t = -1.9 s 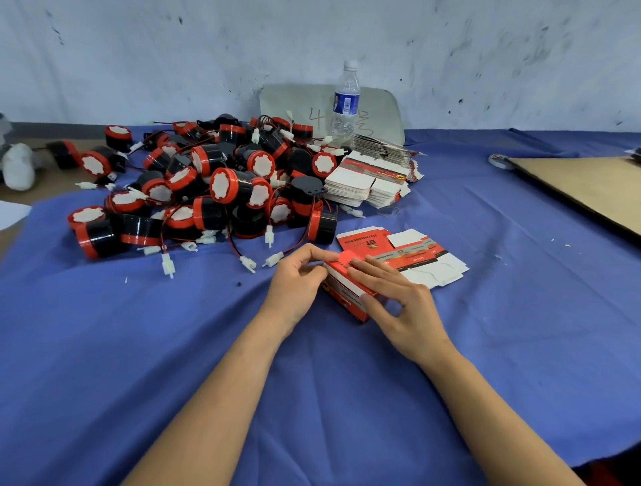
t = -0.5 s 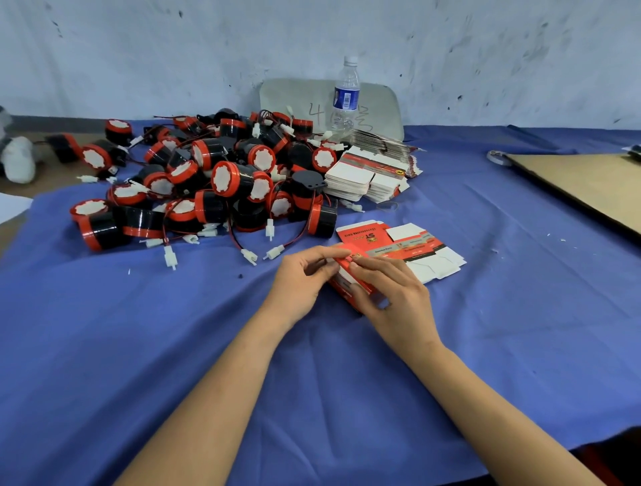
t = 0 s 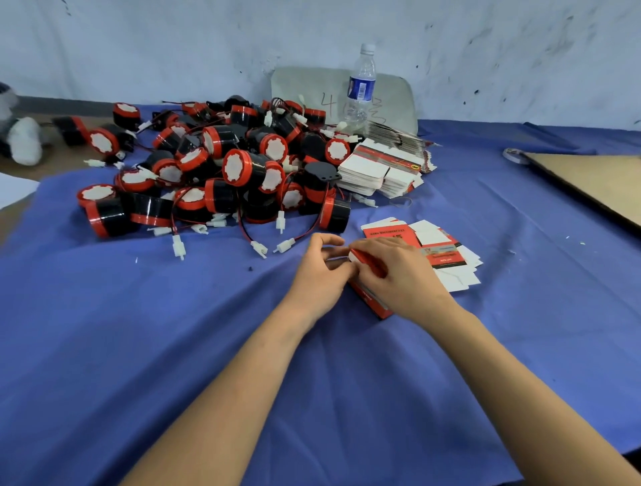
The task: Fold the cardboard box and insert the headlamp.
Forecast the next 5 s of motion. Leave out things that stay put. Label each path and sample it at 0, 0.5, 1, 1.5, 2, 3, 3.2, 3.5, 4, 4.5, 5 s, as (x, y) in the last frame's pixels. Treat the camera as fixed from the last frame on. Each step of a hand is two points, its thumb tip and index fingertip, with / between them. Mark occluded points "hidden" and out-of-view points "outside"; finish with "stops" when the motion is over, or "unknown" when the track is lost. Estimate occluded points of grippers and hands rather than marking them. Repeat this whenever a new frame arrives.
red and white cardboard box: (370, 285) (362, 286) (369, 288) (390, 275) (386, 285) (384, 275) (382, 273) (375, 279) (373, 274) (391, 271) (398, 278)
left hand: (354, 261)/(346, 246) (348, 258)/(352, 260) (348, 264)/(353, 256) (402, 307)/(379, 235) (361, 268)/(368, 238) (391, 278)/(380, 282) (388, 282)/(373, 268) (387, 281)/(347, 248) (399, 278)/(368, 268) (383, 273)/(384, 276) (399, 283)/(401, 276)
right hand: (359, 262)/(350, 256) (357, 260)/(349, 242) (363, 261)/(344, 238) (397, 229)/(388, 206) (390, 237)/(380, 227) (378, 254)/(369, 227) (382, 260)/(363, 238) (375, 272)/(357, 254) (371, 268)/(354, 247) (387, 268)/(382, 248) (404, 264)/(387, 254)

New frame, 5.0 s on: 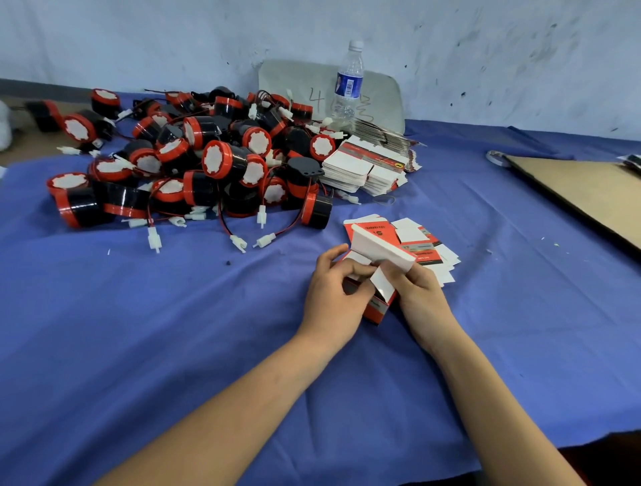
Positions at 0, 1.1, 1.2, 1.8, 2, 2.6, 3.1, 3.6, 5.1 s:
red and white cardboard box: (377, 275) (381, 273) (380, 271) (377, 272) (379, 278) (377, 277) (378, 279) (387, 272) (372, 295)
left hand: (377, 279)/(379, 272) (387, 287)/(395, 278) (383, 284)/(391, 269) (375, 279)/(381, 278) (363, 279)/(361, 243) (368, 280)/(365, 257) (354, 283)/(372, 279) (394, 301)/(395, 285) (375, 314)/(374, 300)
right hand: (383, 261)/(366, 250) (384, 267)/(369, 251) (387, 265)/(367, 249) (376, 263)/(365, 245) (377, 272)/(371, 247) (371, 280)/(368, 252) (367, 297)/(382, 235) (400, 285)/(384, 251) (365, 290)/(353, 264)

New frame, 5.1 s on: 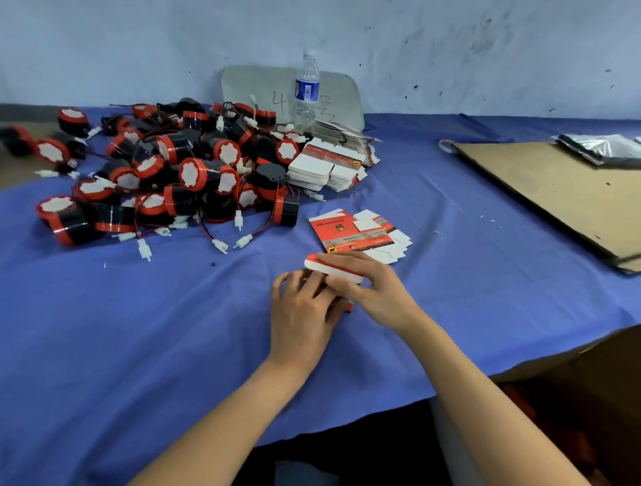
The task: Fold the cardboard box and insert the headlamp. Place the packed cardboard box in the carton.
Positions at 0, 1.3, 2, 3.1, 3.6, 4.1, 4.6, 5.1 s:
red and white cardboard box: (335, 278) (329, 290) (588, 315) hidden hidden hidden hidden hidden
red and white cardboard box: (356, 236) (356, 236) (356, 236) (341, 217) (286, 234) (290, 241) (301, 241) (290, 251)
left hand: (340, 293)/(338, 282) (318, 288)/(321, 254) (300, 296)/(309, 285) (279, 261)/(290, 262) (271, 249)/(245, 214) (278, 263)/(268, 245) (311, 270)/(249, 218) (281, 256)/(263, 217)
right hand: (328, 274)/(317, 255) (335, 305)/(323, 269) (569, 310)/(620, 318) (360, 225)/(356, 184) (314, 253)/(331, 229) (297, 262)/(324, 234) (325, 241)/(297, 238) (319, 258)/(332, 225)

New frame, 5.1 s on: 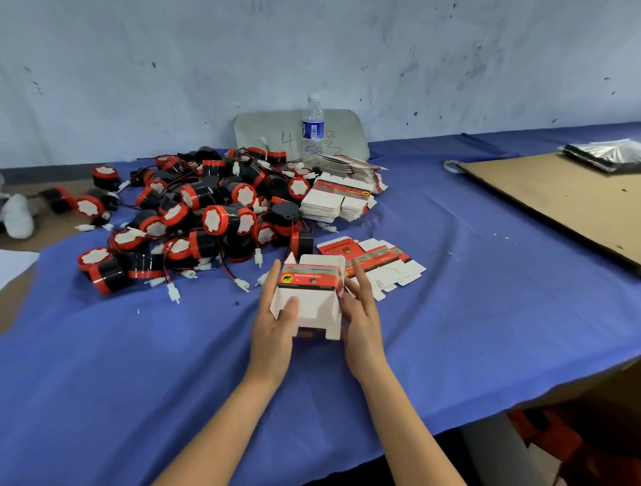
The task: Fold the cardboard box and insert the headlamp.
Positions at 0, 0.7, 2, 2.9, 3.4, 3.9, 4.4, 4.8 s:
red and white cardboard box: (311, 291) (295, 317) (318, 315) (313, 340) (304, 345) (290, 350) (312, 306) (312, 316)
left hand: (301, 294)/(282, 257) (279, 275)/(296, 268) (340, 326)/(316, 253) (321, 318)/(317, 291) (323, 323)/(320, 314) (333, 320)/(305, 275) (343, 351)/(311, 242) (343, 356)/(317, 259)
right hand: (337, 290)/(347, 258) (318, 345)/(321, 294) (332, 304)/(334, 270) (331, 292)/(318, 291) (323, 309)/(308, 286) (319, 297)/(297, 269) (312, 295)/(303, 274) (319, 303)/(302, 282)

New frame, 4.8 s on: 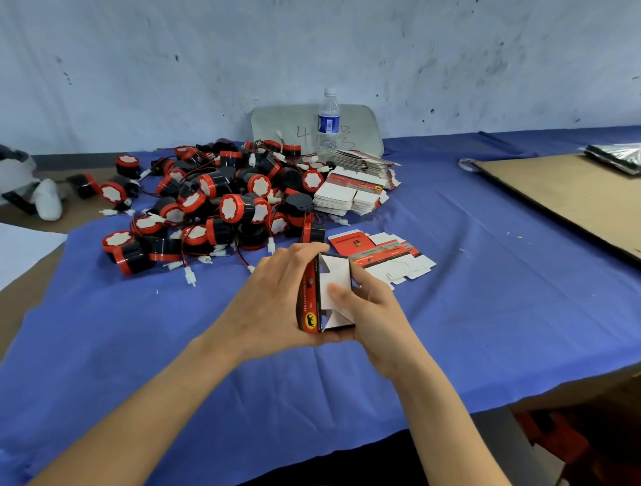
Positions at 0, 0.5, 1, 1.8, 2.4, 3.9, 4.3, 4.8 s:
red and white cardboard box: (324, 294) (322, 291) (341, 286) (343, 281) (343, 281) (348, 296) (347, 300) (352, 308)
black and red headlamp: (298, 205) (298, 205) (298, 205) (287, 195) (319, 261) (346, 253) (345, 281) (343, 298)
left hand: (351, 338)/(329, 246) (338, 347)/(315, 242) (300, 319)/(300, 254) (304, 205)/(285, 177) (341, 286)/(329, 235) (343, 291)/(323, 244) (327, 288)/(343, 265) (358, 325)/(344, 273)
right hand: (329, 288)/(314, 268) (334, 292)/(316, 259) (335, 302)/(353, 234) (380, 272)/(368, 273) (387, 242)/(386, 235) (349, 274)/(350, 234) (349, 288)/(332, 258) (349, 300)/(328, 284)

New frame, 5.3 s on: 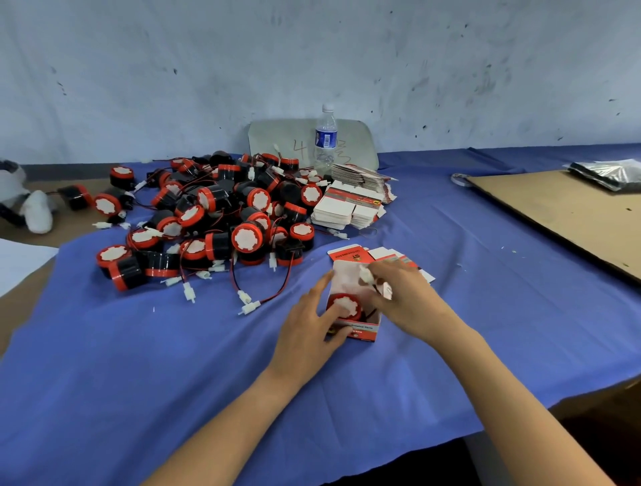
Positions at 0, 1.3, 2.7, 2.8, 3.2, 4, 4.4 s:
red and white cardboard box: (355, 313) (359, 300) (359, 307) (359, 307) (357, 299) (361, 306) (359, 305)
black and red headlamp: (345, 307) (355, 298) (346, 299) (347, 297) (344, 298) (357, 307) (357, 307)
left hand: (346, 325)/(346, 310) (367, 332)/(385, 296) (367, 324)/(370, 290) (366, 325)/(372, 295) (361, 318)/(369, 302) (348, 325)/(360, 308) (347, 327)/(361, 310)
right hand: (362, 288)/(369, 287) (370, 278)/(371, 279) (369, 291)/(370, 290) (371, 286)/(370, 287) (368, 290)/(367, 291) (377, 302)/(385, 301) (378, 296)/(387, 310)

